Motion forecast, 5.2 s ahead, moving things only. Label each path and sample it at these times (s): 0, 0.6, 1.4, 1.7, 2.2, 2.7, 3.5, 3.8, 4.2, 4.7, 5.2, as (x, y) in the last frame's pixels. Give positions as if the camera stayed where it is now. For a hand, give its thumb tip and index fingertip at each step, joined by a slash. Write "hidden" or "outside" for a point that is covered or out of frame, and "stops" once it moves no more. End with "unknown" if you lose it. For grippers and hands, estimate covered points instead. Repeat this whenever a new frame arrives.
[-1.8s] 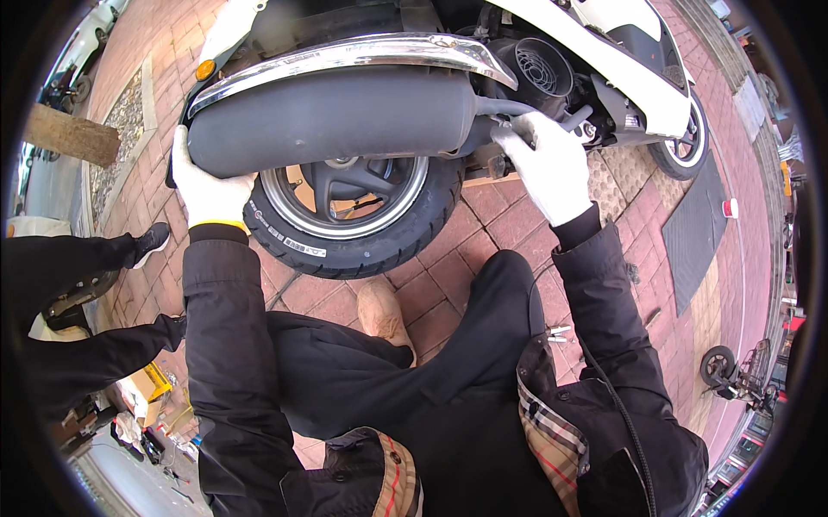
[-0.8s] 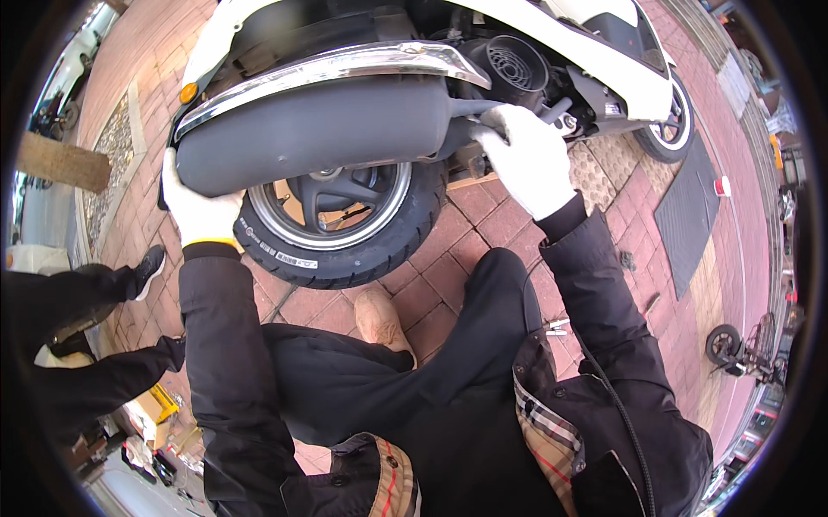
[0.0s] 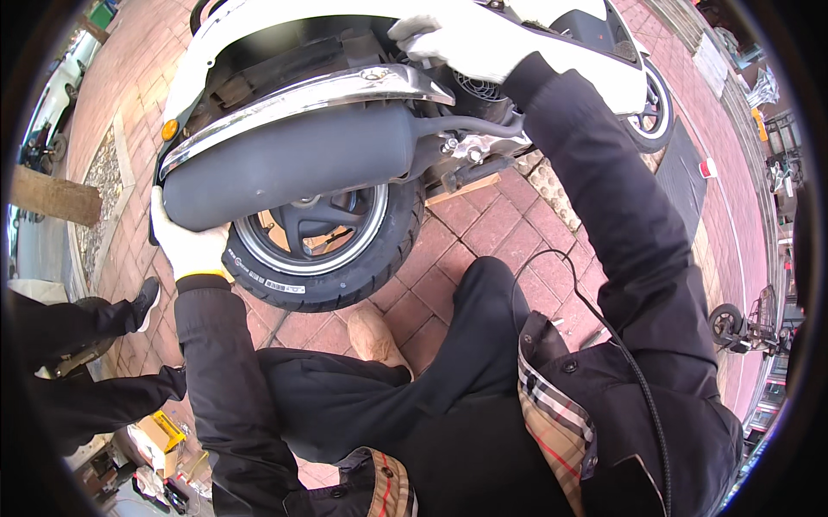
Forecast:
right hand: (421, 45)/(402, 36) (407, 57)/(408, 65) (407, 73)/(407, 76) (400, 83)/(409, 79) (392, 89)/(417, 84) (384, 87)/(404, 97) (390, 84)/(400, 83) (406, 84)/(410, 78) (400, 73)/(398, 72) (407, 76)/(405, 75) (409, 79)/(406, 75)

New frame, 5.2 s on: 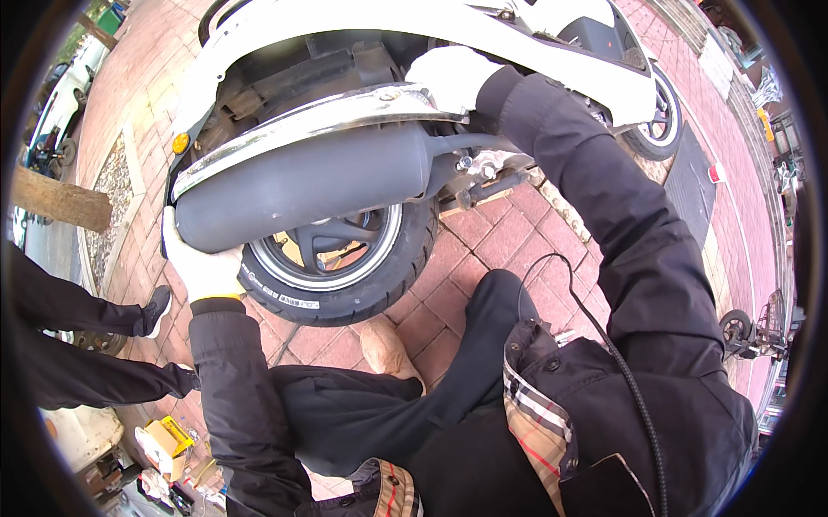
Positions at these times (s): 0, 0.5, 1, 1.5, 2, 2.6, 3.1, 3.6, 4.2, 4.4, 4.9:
small silver nut: hidden hidden (592, 344) (592, 344) (592, 344) hidden hidden (635, 225) (684, 257) hidden hidden
left hand: (166, 206)/(192, 184) (173, 205)/(194, 178) (167, 194)/(185, 181) (172, 189)/(186, 176) (185, 190)/(185, 180) (217, 213)/(193, 193) (184, 240)/(208, 235) (591, 220)/(577, 217) (590, 184)/(578, 188) (559, 185)/(549, 189) (562, 203)/(555, 206)
right hand: (421, 94)/(418, 89) (484, 170)/(479, 149) (448, 166)/(458, 157) (441, 161)/(451, 146) (605, 295)/(605, 293) (545, 343)/(558, 337) (571, 338)/(576, 337) (618, 230)/(610, 210) (674, 254)/(675, 250) (664, 295)/(665, 293) (616, 330)/(632, 325)

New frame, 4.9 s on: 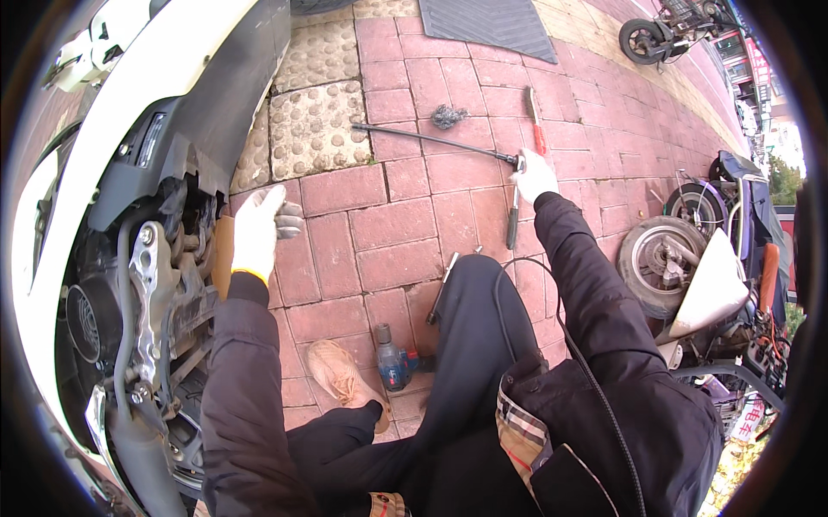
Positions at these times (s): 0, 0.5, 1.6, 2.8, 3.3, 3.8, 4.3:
long black socket extension bar: (437, 140) (424, 146) (502, 249) (341, 29) outside (358, 47) (279, 211)
ratchet wrench with black grip: (515, 204) (504, 218) (624, 370) (521, 325) (541, 254) (488, 223) (472, 214)
left hand: (279, 189)/(283, 194) (311, 204)/(314, 193) (378, 29)/(450, 91) unknown
right hand: (514, 177)/(528, 152) (513, 172)/(511, 163) (683, 224)/(668, 200) (618, 181)/(552, 136) (657, 193)/(615, 112) (480, 173)/(478, 154) (406, 272)/(396, 256)

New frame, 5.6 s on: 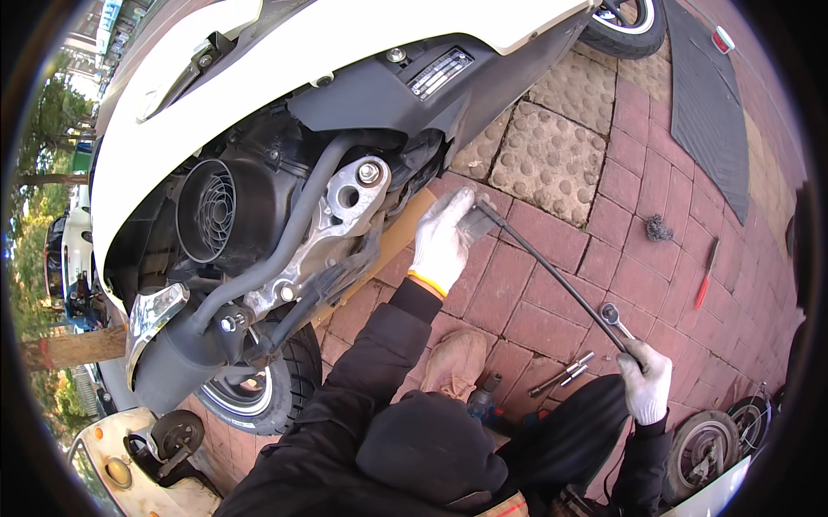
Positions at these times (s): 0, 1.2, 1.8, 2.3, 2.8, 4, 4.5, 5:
long black socket extension bar: (554, 271) (529, 257) (518, 238) (502, 225) (511, 228) (519, 210) (514, 225) (515, 223)
left hand: (462, 195)/(472, 193) (456, 185)/(467, 171) (447, 189)/(450, 172) (430, 183)/(443, 172) (442, 182)/(451, 173) (453, 185)/(454, 171) (452, 187)/(455, 176) (458, 189)/(458, 176)
right hand: (623, 362)/(624, 349) (608, 356)/(603, 352) (603, 323)/(604, 311) (576, 290)/(576, 279) (596, 276)/(586, 260) (624, 269)/(605, 275) (621, 273)/(609, 277) (619, 277)/(610, 270)

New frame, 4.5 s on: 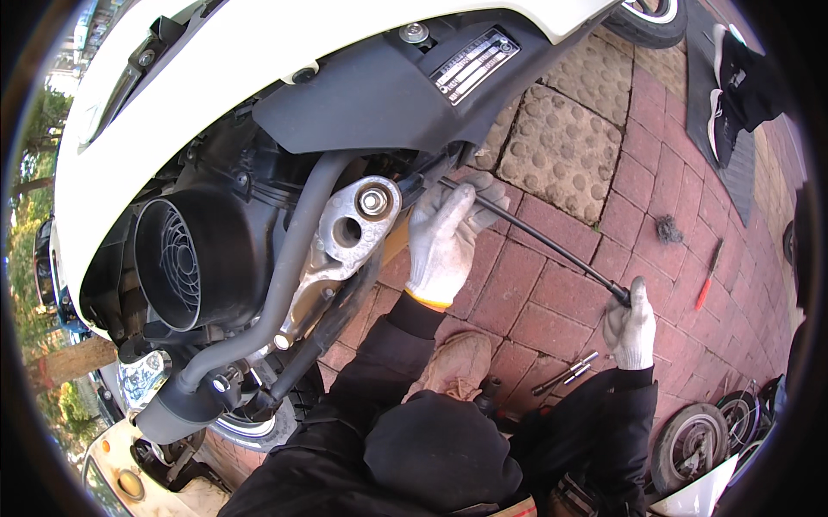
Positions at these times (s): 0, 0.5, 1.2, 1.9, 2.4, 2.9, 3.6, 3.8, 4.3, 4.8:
long black socket extension bar: (530, 231) (532, 231) (535, 223) (538, 226) (541, 226) (543, 235) (545, 232) (546, 226) (544, 235) (547, 227)
left hand: (465, 191)/(468, 178) (472, 194)/(471, 176) (474, 195)/(470, 184) (523, 211)/(531, 201) (528, 216)/(535, 201) (529, 220)/(535, 203) (536, 220)/(543, 206) stops
right hand: (635, 282)/(621, 283) (635, 290)/(625, 279) (659, 269)/(634, 290) (647, 275)/(627, 293) (666, 284)/(648, 279) (660, 277)/(641, 286) (652, 282)/(628, 290) (667, 288)/(641, 294) (656, 278)/(634, 288) (676, 279)/(650, 291)

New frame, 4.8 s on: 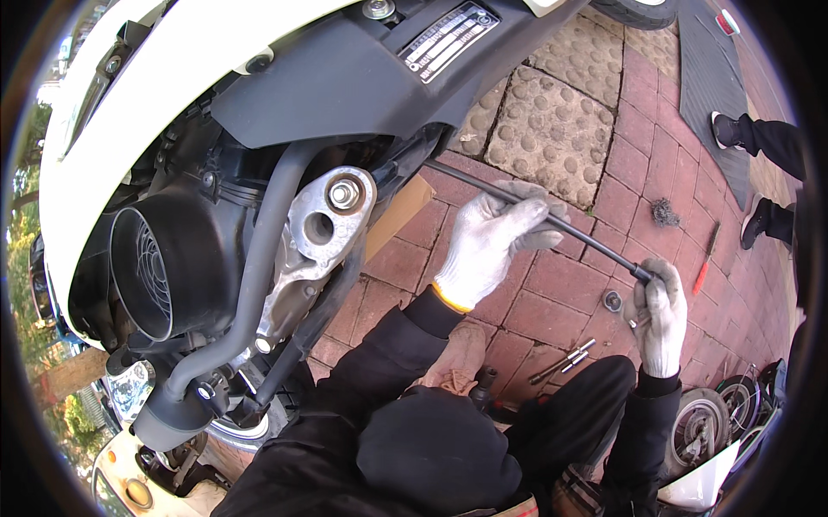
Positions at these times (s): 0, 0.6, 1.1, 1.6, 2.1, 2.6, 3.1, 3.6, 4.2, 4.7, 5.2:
long black socket extension bar: (538, 213) (536, 216) (535, 213) (535, 217) (534, 208) (534, 211) (532, 212) (552, 265) (482, 297) (501, 303) (556, 350)
left hand: (531, 207)/(539, 193) (538, 214)/(548, 206) (546, 214)/(555, 205) (535, 206)/(547, 202) (533, 206)/(544, 200) (533, 203)/(545, 194) (531, 202)/(544, 193) (549, 246)/(569, 260) (449, 261)/(472, 274) (517, 305)/(524, 311) (562, 344)/(554, 334)
right hand: (675, 266)/(648, 278) (665, 273)/(640, 279) (664, 269)/(640, 275) (657, 265)/(631, 269) (663, 259)/(640, 267) (659, 247)/(635, 261) (654, 263)/(627, 265) (664, 328)/(647, 326) (611, 339)/(614, 331) (614, 323)/(616, 319) (588, 338)/(579, 320)

